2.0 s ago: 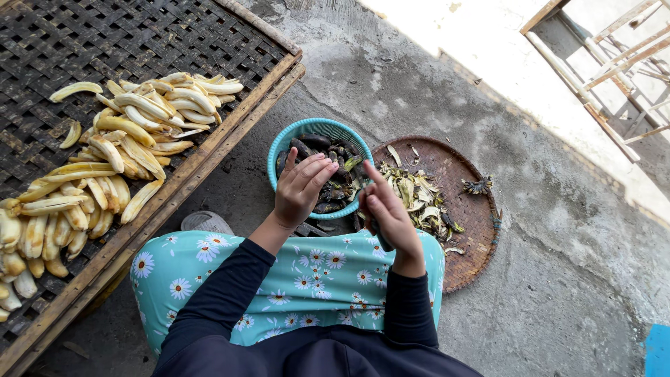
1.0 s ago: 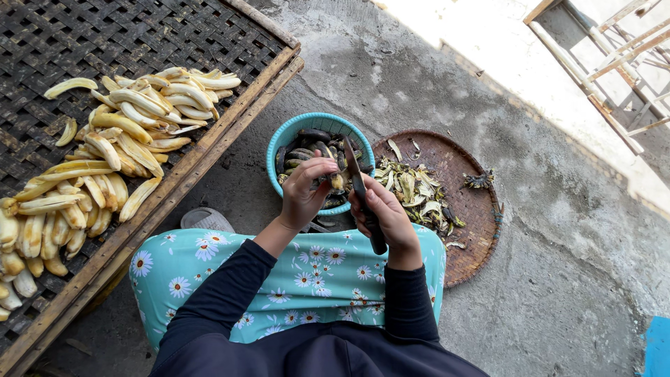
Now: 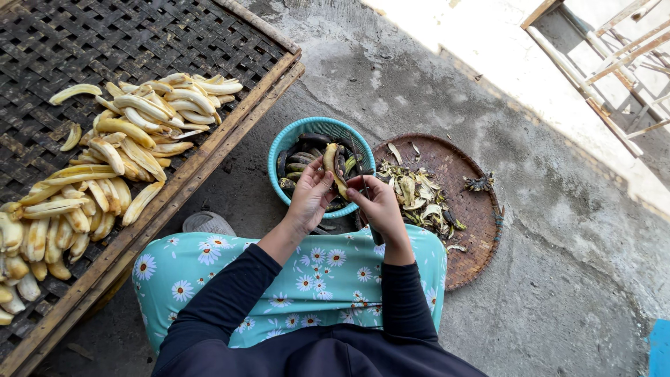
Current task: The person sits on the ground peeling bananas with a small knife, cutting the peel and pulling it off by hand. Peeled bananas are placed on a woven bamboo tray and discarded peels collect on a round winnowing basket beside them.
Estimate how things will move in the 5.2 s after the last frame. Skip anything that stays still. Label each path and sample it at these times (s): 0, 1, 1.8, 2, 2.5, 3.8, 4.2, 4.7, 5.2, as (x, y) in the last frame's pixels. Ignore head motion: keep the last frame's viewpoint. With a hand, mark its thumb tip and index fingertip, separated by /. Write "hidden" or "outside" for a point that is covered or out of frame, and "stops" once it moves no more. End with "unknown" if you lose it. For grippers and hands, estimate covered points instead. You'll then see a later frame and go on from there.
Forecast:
small knife with dark handle: (363, 186) (363, 187) (374, 189) (362, 172) (396, 176) (464, 176) (331, 177) (431, 162) (307, 202)
small banana: (334, 170) (340, 181) (343, 197) (341, 199) (303, 166) (326, 187) (315, 173) (308, 170) (290, 172)
left hand: (329, 173)/(328, 156) (335, 176)/(343, 164) (346, 188)/(352, 181) (348, 191)/(353, 182) (287, 156)/(292, 152) (323, 163)/(336, 160) (317, 166)/(325, 160) (290, 149)/(301, 141) (268, 149)/(284, 139)
right hand: (350, 192)/(349, 184) (357, 197)/(357, 192) (360, 181)/(364, 170) (352, 182)/(355, 175) (383, 177)/(381, 176) (444, 170)/(449, 166) (331, 191)/(337, 178) (419, 169)/(430, 161) (317, 212)/(306, 185)

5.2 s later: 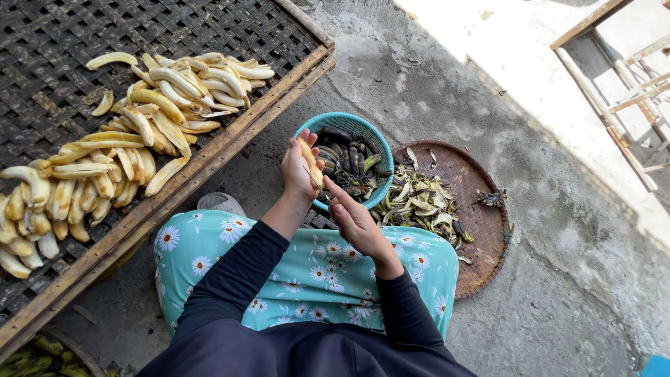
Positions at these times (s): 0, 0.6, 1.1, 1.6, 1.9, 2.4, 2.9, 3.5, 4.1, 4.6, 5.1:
small knife with dark handle: (326, 195) (324, 192) (330, 187) (338, 174) (342, 167) (379, 166) (415, 165) (455, 173) (405, 199) (370, 166) (355, 186)
small banana: (311, 163) (311, 165) (323, 172) (335, 179) (336, 176) (241, 134) (132, 123) stops
small banana: hidden hidden hidden hidden hidden hidden hidden hidden (335, 138) (354, 175) (346, 162)
left hand: (290, 139)/(307, 130) (292, 139)/(304, 134) (305, 144)/(316, 141) (323, 151)/(336, 150) (328, 146)/(345, 144) (234, 116)/(235, 114) (248, 105)/(248, 101) (302, 171)/(302, 160) (332, 149)/(326, 139) (340, 157)/(359, 164) (338, 162)/(350, 160)
right hand: (334, 206)/(326, 178) (334, 205)/(327, 176) (337, 198)/(334, 170) (344, 189)/(341, 161) (347, 182)/(348, 154) (396, 173)/(411, 142) (410, 175)/(429, 150) (445, 184)/(461, 172) (412, 179)/(418, 159) (372, 178)/(377, 152) (357, 197)/(360, 164)

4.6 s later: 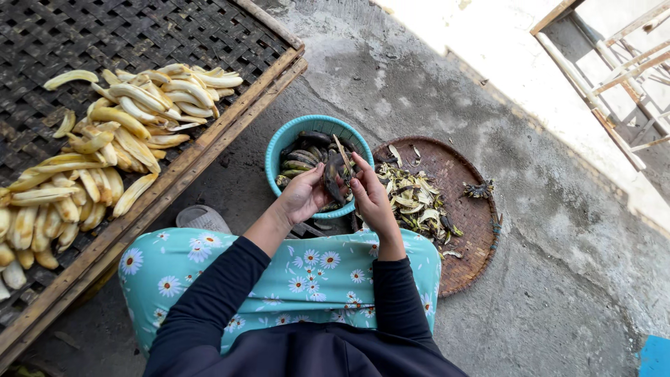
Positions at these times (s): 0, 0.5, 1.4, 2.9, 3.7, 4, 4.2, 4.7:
small knife with dark handle: (349, 168) (331, 190) (351, 200) (364, 171) (378, 171) (403, 166) (344, 172) (344, 169)
small banana: (334, 178) (326, 165) (335, 176) (343, 180) (304, 169) (304, 165) (311, 173) (335, 190)
left hand: (319, 161)/(338, 166) (317, 166)/(329, 162) (334, 178)/(342, 170) (339, 183)/(344, 168) (303, 158)/(308, 154) (308, 161)/(305, 153) (321, 169)/(315, 159) (341, 188)/(340, 172)
right hand: (351, 180)/(354, 153) (335, 201)/(335, 167) (354, 185)/(350, 173) (355, 177)/(350, 173) (367, 176)/(365, 175) (388, 179)/(407, 163) (331, 191)/(338, 179) (364, 174)/(364, 172)

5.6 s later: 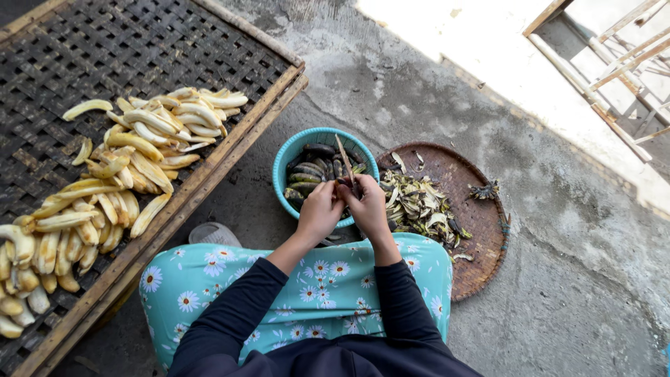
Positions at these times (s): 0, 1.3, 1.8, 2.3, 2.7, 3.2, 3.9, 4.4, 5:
small knife with dark handle: (350, 173) (350, 180) (425, 171) (325, 196) (312, 206) (310, 201) (319, 188) (326, 181) (401, 167)
small banana: (337, 191) (336, 181) (304, 171) (291, 175) (294, 176) (292, 177) (311, 187) (316, 187) (83, 153)
left hand: (344, 195)/(340, 188) (340, 186)/(339, 169) (291, 149)/(300, 142) (272, 149)/(285, 150) (273, 148)/(288, 145) (270, 149)/(286, 146) (293, 157)/(309, 159) (315, 157)/(327, 152) (97, 147)/(53, 151)
right hand: (341, 187)/(345, 179) (345, 190)/(346, 187) (415, 179)/(442, 164) (329, 207)/(325, 177) (320, 219)/(315, 187) (320, 215)/(313, 185) (326, 203)/(321, 176) (335, 196)/(335, 165) (399, 178)/(416, 152)

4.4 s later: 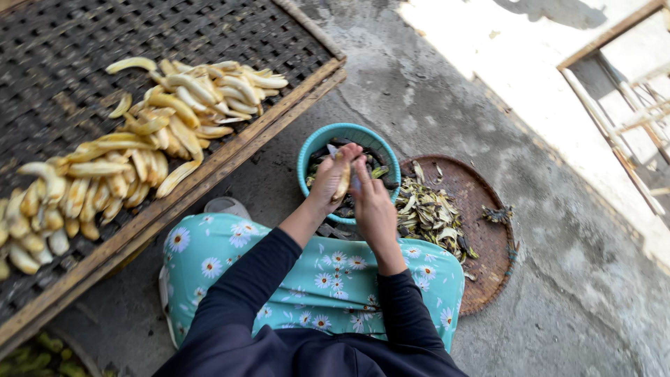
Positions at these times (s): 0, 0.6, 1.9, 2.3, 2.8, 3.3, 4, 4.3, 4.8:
small knife with dark handle: (350, 176) (424, 175) (442, 192) (438, 189) (435, 188) (420, 182) (362, 186) (371, 183) (457, 204)
small banana: (341, 180) (123, 106) hidden hidden hidden (110, 123) stops
left hand: (341, 151)/(354, 148) (132, 105)/(89, 101) (356, 174)/(359, 175) (366, 182)/(369, 183) (354, 183)/(357, 181) (374, 170)/(368, 182) (345, 169)/(354, 171) (362, 179)/(370, 181) (365, 172)/(378, 162)
right hand: (355, 192)/(361, 162) (420, 186)/(441, 163) (437, 197)/(451, 187) (433, 195)/(445, 185) (430, 195)/(442, 185) (415, 187)/(424, 174) (363, 200)/(377, 173) (377, 197)/(377, 182) (467, 195)/(467, 201)

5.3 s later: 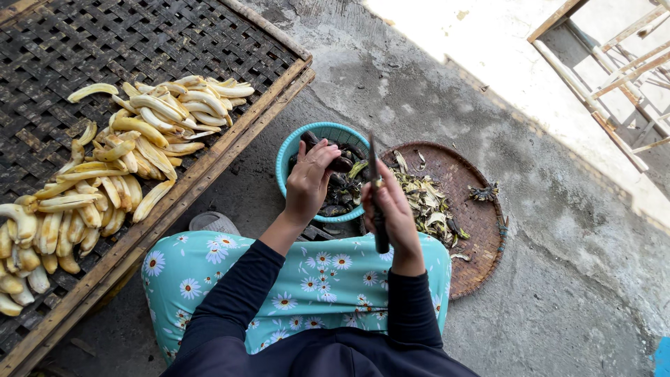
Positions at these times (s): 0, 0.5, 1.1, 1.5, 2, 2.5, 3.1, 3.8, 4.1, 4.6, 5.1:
small knife with dark handle: (376, 186) (364, 198) (371, 187) (391, 181) (446, 182) (347, 201) (407, 197) (383, 176) (386, 178) stops
small banana: (326, 152) (328, 158) (335, 160) (342, 162) (344, 176) (346, 180) (350, 179) (360, 182) (363, 186) (357, 188) (340, 181)
left hand: (332, 166)/(336, 153) (336, 173)/(346, 164) (347, 180)/(358, 171) (344, 175)/(345, 152) (328, 157)/(351, 164) (334, 164)/(348, 176) (338, 164)/(356, 169) (365, 195)/(360, 166) (368, 199)/(365, 170) (349, 179)/(358, 172) (324, 164)/(339, 163)
right hand: (383, 188)/(378, 160) (369, 210)/(361, 176) (375, 191)/(365, 181) (400, 174)/(388, 176) (445, 181)/(467, 171) (356, 214)/(354, 179) (412, 180)/(411, 160) (367, 182)/(367, 176) (372, 184)/(370, 180) (372, 183)/(371, 182) (377, 179)/(377, 182)

